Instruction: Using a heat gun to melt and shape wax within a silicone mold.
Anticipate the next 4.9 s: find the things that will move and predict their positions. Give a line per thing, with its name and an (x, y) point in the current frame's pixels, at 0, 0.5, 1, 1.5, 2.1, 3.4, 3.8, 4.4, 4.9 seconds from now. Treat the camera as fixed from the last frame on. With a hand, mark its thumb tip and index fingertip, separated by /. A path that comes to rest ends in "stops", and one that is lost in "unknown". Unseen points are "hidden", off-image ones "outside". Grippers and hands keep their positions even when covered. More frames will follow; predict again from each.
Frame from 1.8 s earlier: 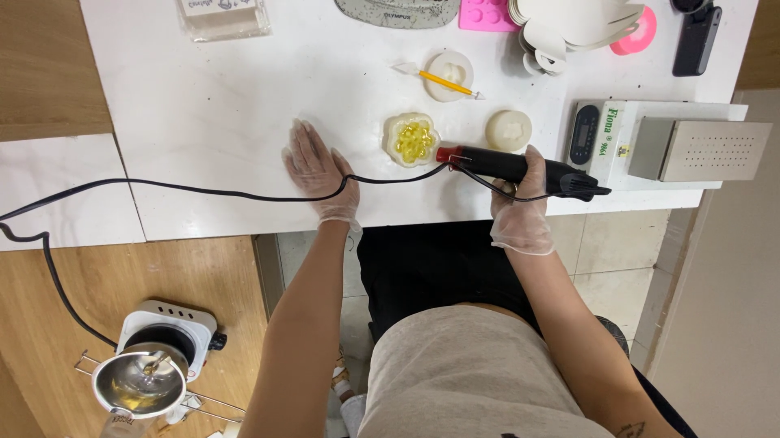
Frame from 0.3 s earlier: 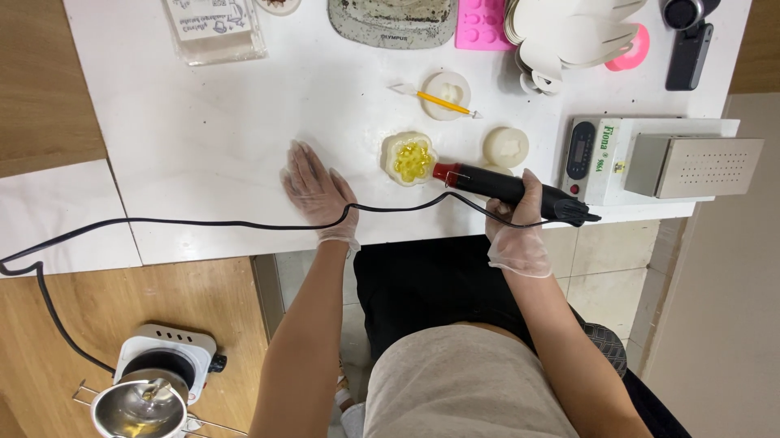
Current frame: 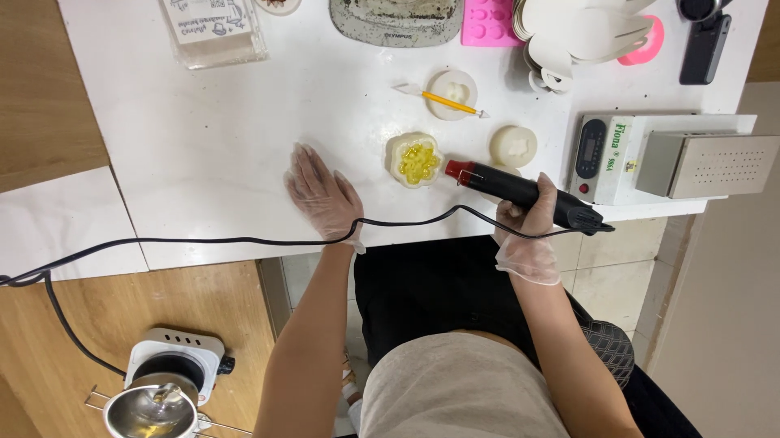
black heat gun with red nozzle: (524, 193) (525, 189) (527, 199) (441, 239) (552, 157) (520, 164) (528, 166) (478, 51) (419, 63)
right hand: (543, 175)/(524, 189) (545, 168)/(532, 179) (514, 185)/(529, 179) (423, 239)/(419, 221) (565, 142)/(559, 135) (494, 153)/(523, 142) (502, 155)/(529, 145) (481, 23)/(492, 17) (406, 55)/(415, 47)

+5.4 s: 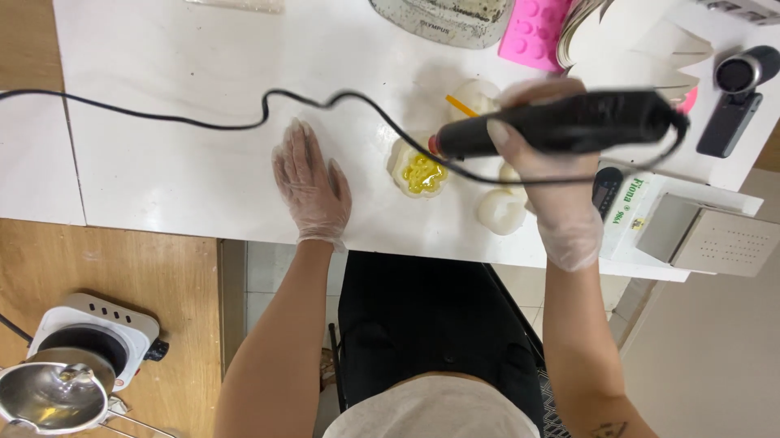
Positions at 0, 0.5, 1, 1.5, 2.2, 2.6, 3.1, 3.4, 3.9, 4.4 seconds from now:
black heat gun with red nozzle: (548, 125) (530, 318) (523, 363) (469, 331) (440, 287) (433, 287) (455, 279) (521, 342) (530, 326) (336, 174)
left hand: (333, 164)/(303, 127) (339, 174)/(308, 138) (452, 281)/(457, 228) (464, 283)/(462, 243) (456, 246)/(432, 210) (454, 244)/(428, 212) (470, 246)/(442, 211) (471, 263)/(450, 218) (462, 251)/(457, 226) (384, 176)/(358, 160)
right hand: (490, 130)/(518, 103) (469, 285)/(500, 258) (465, 311)/(488, 284) (474, 334)/(496, 288) (599, 260)/(624, 231) (608, 255)/(632, 223) (548, 276)/(578, 225) (489, 340)/(502, 286) (486, 348)/(500, 322) (622, 238)/(648, 156)

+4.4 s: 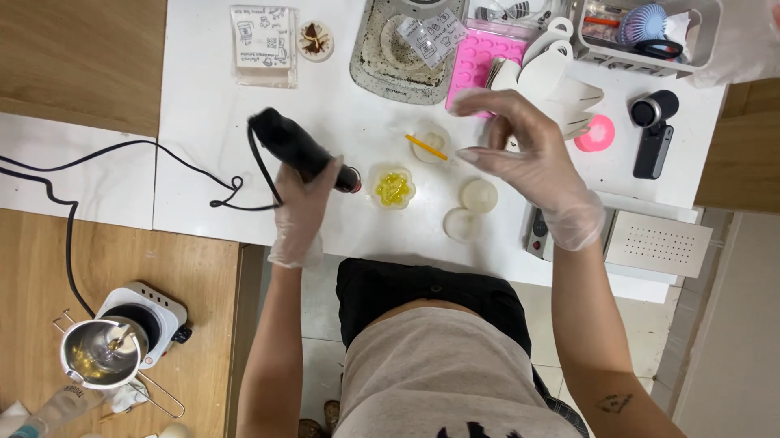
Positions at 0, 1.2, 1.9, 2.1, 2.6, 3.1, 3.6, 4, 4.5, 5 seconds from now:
black heat gun with red nozzle: (302, 151) (308, 153) (320, 164) stops
yellow sculpting tool with white tips: (427, 147) (413, 135) (411, 152) (408, 155) (408, 166) (414, 147) (413, 152) (415, 167) (440, 190) (432, 200)
left hand: (342, 167)/(329, 162) (329, 157)/(319, 186) (341, 228)/(326, 238) (344, 232)/(329, 241) (346, 237)/(332, 246) (347, 239)/(332, 247) (347, 241)/(334, 249) (348, 242)/(334, 251) (374, 231)/(361, 229) (398, 230)/(389, 234)
right hand: (458, 168)/(455, 114) (411, 141)/(419, 133) (417, 154)/(419, 143) (411, 157)/(414, 149) (414, 169)/(412, 165) (424, 154)/(420, 149) (431, 159)/(422, 156) (413, 171)/(415, 165) (447, 200)/(446, 189) (448, 211)/(438, 206)

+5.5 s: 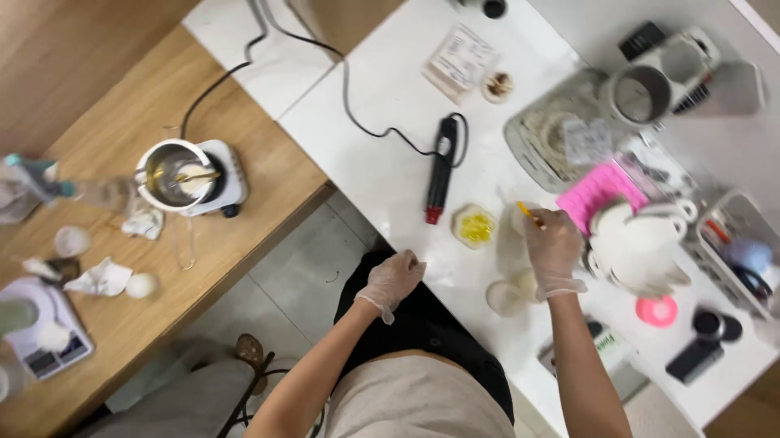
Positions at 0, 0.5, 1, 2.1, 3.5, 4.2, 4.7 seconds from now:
yellow sculpting tool with white tips: (530, 215) (499, 187) hidden (518, 184) stops
small gold spoon: (195, 178) (195, 178) (193, 206) (411, 196) (546, 242) (554, 244) (543, 255)
left hand: (424, 264)/(412, 265) (276, 218)/(309, 214) (224, 197)/(234, 186) (417, 239)/(421, 234) (482, 285)/(477, 288) (482, 279)/(483, 277) (491, 255)/(473, 232)
right hand: (531, 219)/(534, 213) (499, 182)/(508, 174) (455, 184)/(461, 171) (425, 237)/(420, 227) (546, 249)/(544, 242) (547, 251)/(544, 242) (532, 271)/(531, 252)

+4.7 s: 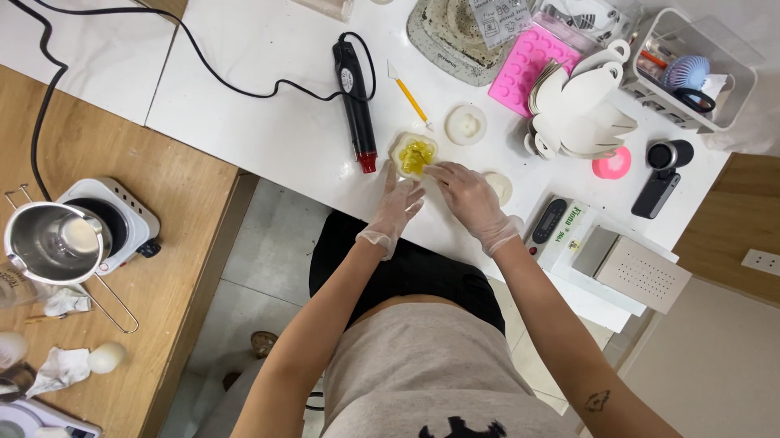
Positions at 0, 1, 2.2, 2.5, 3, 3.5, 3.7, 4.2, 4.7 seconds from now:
black heat gun with red nozzle: (355, 103) (355, 103) (355, 103) (352, 100) (341, 46) (370, 55) (375, 65) (390, 82) (384, 105)
small gold spoon: (429, 168) (416, 179) (439, 160) (445, 152) (459, 155) (437, 163) (437, 153) (454, 158) (455, 171)
left hand: (409, 182)/(388, 166) (407, 179)/(387, 163) (360, 135)/(332, 128) (372, 101)/(345, 84) outside/(349, 8) (350, 11)/(391, 25) (358, 18)/(396, 37) (378, 53)/(409, 52) (372, 94)/(406, 76)
right hand: (439, 184)/(430, 167) (434, 189)/(426, 174) (446, 168)/(441, 162) (460, 163)/(458, 155) (477, 166)/(471, 159) (454, 168)/(446, 164) (455, 157)/(446, 155) (474, 163)/(464, 160) (472, 181)/(467, 175)

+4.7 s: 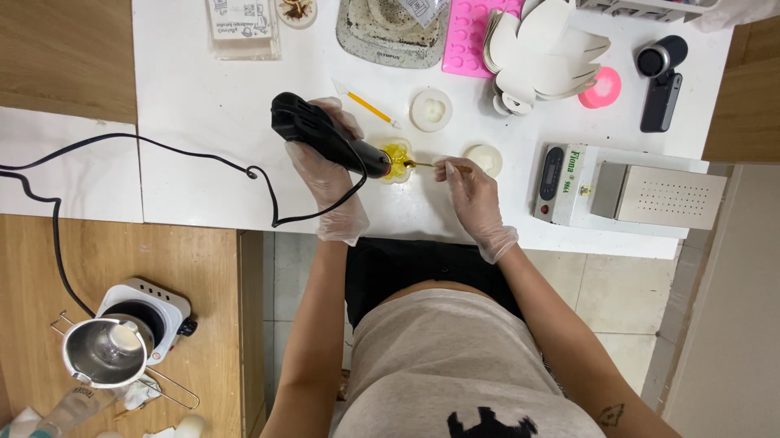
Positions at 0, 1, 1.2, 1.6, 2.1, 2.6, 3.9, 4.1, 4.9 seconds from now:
small gold spoon: (428, 165) (418, 175) (413, 171) (413, 164) (405, 183) (407, 177) (407, 179) (410, 176) (410, 167)
left hand: (297, 143)/(331, 106) (287, 179)/(328, 118) (282, 177)/(325, 117) (283, 157)/(327, 118) (300, 142)/(328, 117) (294, 145)/(325, 115) (292, 143)/(325, 115) (300, 132)/(326, 112) (283, 155)/(324, 114)
right hand: (446, 170)/(441, 164) (427, 183)/(423, 174) (426, 187)/(421, 176) (425, 187)/(419, 173) (421, 201)/(408, 185) (418, 199)/(412, 181) (423, 203)/(411, 183) (421, 200)/(412, 182) (426, 183)/(422, 172)

